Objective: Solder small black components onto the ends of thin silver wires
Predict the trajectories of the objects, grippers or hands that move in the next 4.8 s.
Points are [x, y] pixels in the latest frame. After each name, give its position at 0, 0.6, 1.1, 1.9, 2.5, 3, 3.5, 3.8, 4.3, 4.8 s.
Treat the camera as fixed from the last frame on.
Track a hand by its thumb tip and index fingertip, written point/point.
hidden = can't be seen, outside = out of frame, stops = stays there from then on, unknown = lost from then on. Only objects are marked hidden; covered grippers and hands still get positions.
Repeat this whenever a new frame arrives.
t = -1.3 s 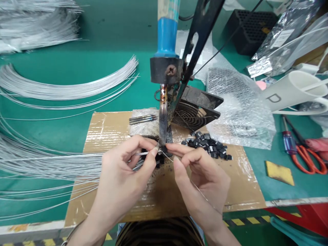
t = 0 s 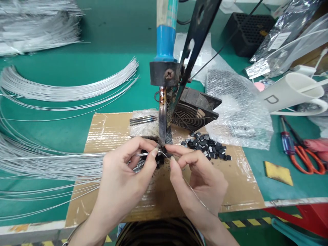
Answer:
thin solder wire: [188, 182] [186, 181] [184, 185] [180, 185] [181, 186] [181, 186] [181, 186] [182, 187] [181, 185] [244, 175]
silver wire pair with black tip: [77, 155] [77, 155] [77, 155] [75, 156] [74, 155] [73, 156] [72, 156] [71, 156] [72, 155] [48, 160]
left hand: [155, 152]/[157, 156] [154, 152]/[157, 157] [153, 153]/[158, 158] [153, 153]/[159, 157] [153, 153]/[159, 158] [153, 153]/[159, 158] [152, 154]/[158, 159] [153, 154]/[158, 160] [153, 154]/[157, 159] [133, 158]/[137, 161]
right hand: [172, 163]/[175, 173] [172, 165]/[174, 172] [169, 166]/[172, 170] [170, 164]/[169, 169] [171, 162]/[170, 168] [170, 162]/[170, 167] [171, 162]/[170, 167] [170, 162]/[169, 168] [171, 162]/[169, 168] [245, 158]/[224, 154]

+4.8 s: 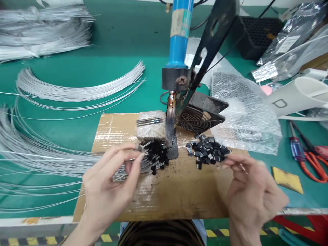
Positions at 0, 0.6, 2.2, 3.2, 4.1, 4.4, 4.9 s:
thin solder wire: [251, 179] [258, 181] hidden [201, 214] [185, 207] [192, 198] [189, 199]
silver wire pair with black tip: [64, 156] hidden [62, 195] [68, 192] [75, 191] [75, 197] [75, 197]
bundle of silver wires with black tips: [64, 164] [64, 164] [64, 164] [64, 164] [64, 164] [62, 164] [57, 164]
left hand: [139, 158]/[144, 161] [117, 107]/[115, 108] [94, 194]/[102, 197] unknown
right hand: [252, 162]/[230, 158] [272, 168]/[236, 159] [167, 207]/[167, 245] [176, 180]/[170, 172] [165, 175]/[157, 167] [174, 168]/[169, 149] [174, 166]/[168, 151]

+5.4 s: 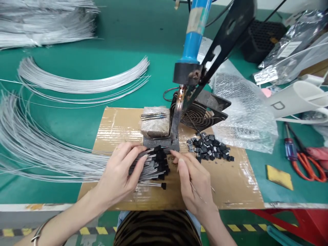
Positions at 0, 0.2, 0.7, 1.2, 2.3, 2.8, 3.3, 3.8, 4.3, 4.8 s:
thin solder wire: [195, 190] [192, 190] [199, 189] hidden hidden [221, 184] [217, 176] [215, 175] [213, 175] [209, 179]
silver wire pair with black tip: [85, 181] [85, 181] [85, 181] [85, 181] [80, 186] [67, 195] [79, 190] stops
bundle of silver wires with black tips: [67, 161] [67, 160] [68, 163] [70, 161] [61, 166] stops
pair of thin silver wires: hidden hidden hidden hidden hidden hidden hidden [77, 99] [70, 101] [73, 103]
left hand: [142, 156]/[148, 151] [141, 155]/[148, 144] [141, 151]/[146, 146] [143, 159]/[149, 149] [134, 187]/[141, 186] [128, 180]/[131, 179] [123, 96]/[119, 94] [121, 87]/[117, 88] [114, 95]/[112, 98] [120, 93]/[120, 96]
right hand: [180, 161]/[170, 152] [175, 158]/[164, 148] [185, 159]/[173, 153] [194, 170]/[178, 179] [187, 171]/[170, 171] [223, 172]/[207, 184] [222, 165]/[198, 167] [218, 166]/[196, 167] [215, 165]/[195, 168] [212, 165]/[194, 167]

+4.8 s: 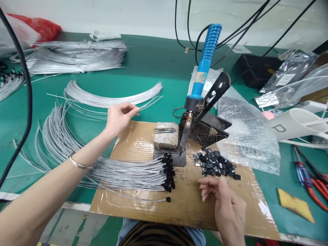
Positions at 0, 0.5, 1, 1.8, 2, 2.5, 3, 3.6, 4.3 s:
thin solder wire: [216, 195] [212, 199] [206, 205] [199, 199] [198, 200] [199, 201] [211, 189] [207, 190] [202, 190]
pair of thin silver wires: [106, 115] [104, 114] [107, 144] [118, 150] [117, 151] [118, 149] [115, 145] [120, 147] [123, 145]
left hand: [140, 110]/[139, 111] [135, 108]/[134, 110] [138, 180]/[136, 185] [158, 183]/[151, 194] [157, 186]/[153, 193] [175, 187]/[172, 197] [175, 176]/[173, 185] [173, 167]/[170, 174] [176, 170]/[171, 178]
right hand: [219, 180]/[201, 182] [219, 179]/[201, 182] [184, 190]/[179, 188] [174, 189]/[176, 197] [176, 193]/[178, 199] [182, 188]/[180, 198] [215, 180]/[191, 180] [197, 175]/[184, 178] [180, 173]/[175, 169]

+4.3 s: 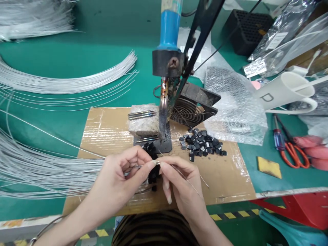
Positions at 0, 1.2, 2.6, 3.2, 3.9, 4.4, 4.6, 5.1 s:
thin solder wire: [187, 180] [186, 178] [187, 180] [189, 180] [186, 184] [218, 190] [218, 190] [211, 184]
small black component: [192, 159] [192, 159] [192, 159] [192, 159] [192, 159] [191, 156] [189, 155] [181, 165]
right hand: [162, 165]/[156, 161] [165, 164]/[160, 170] [163, 166]/[160, 170] [165, 166]/[162, 169] [164, 168]/[160, 170] [195, 158]/[196, 157] [193, 159]/[194, 159] [183, 161]/[183, 159]

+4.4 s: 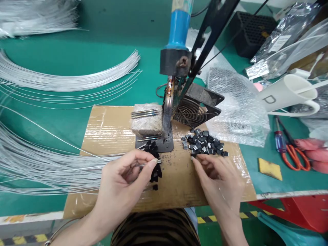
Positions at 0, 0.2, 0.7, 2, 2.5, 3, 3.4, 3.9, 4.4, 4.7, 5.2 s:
thin solder wire: [219, 190] [220, 190] [213, 184] [201, 192] [191, 179] [189, 174] [190, 172] [192, 172] [191, 173] [191, 173] [189, 176]
pair of thin silver wires: [74, 147] [75, 146] [77, 145] [81, 140] [80, 134] [80, 129] [81, 128] [82, 128] [78, 128] stops
small black component: [193, 156] [191, 155] [184, 164] [168, 160] [165, 151] [165, 143] stops
left hand: [153, 162]/[154, 166] [153, 162]/[154, 166] [154, 161]/[155, 166] [161, 160]/[161, 166] [160, 152]/[158, 159] [159, 146]/[160, 150] [160, 143]/[161, 148] stops
right hand: [197, 158]/[198, 157] [195, 159]/[196, 159] [185, 161]/[185, 158] [188, 160]/[174, 147] [180, 160]/[181, 171] [173, 158]/[177, 167] [174, 153]/[178, 164] [174, 153]/[179, 164] [174, 152]/[178, 163] [175, 152]/[177, 163] [173, 155]/[175, 163]

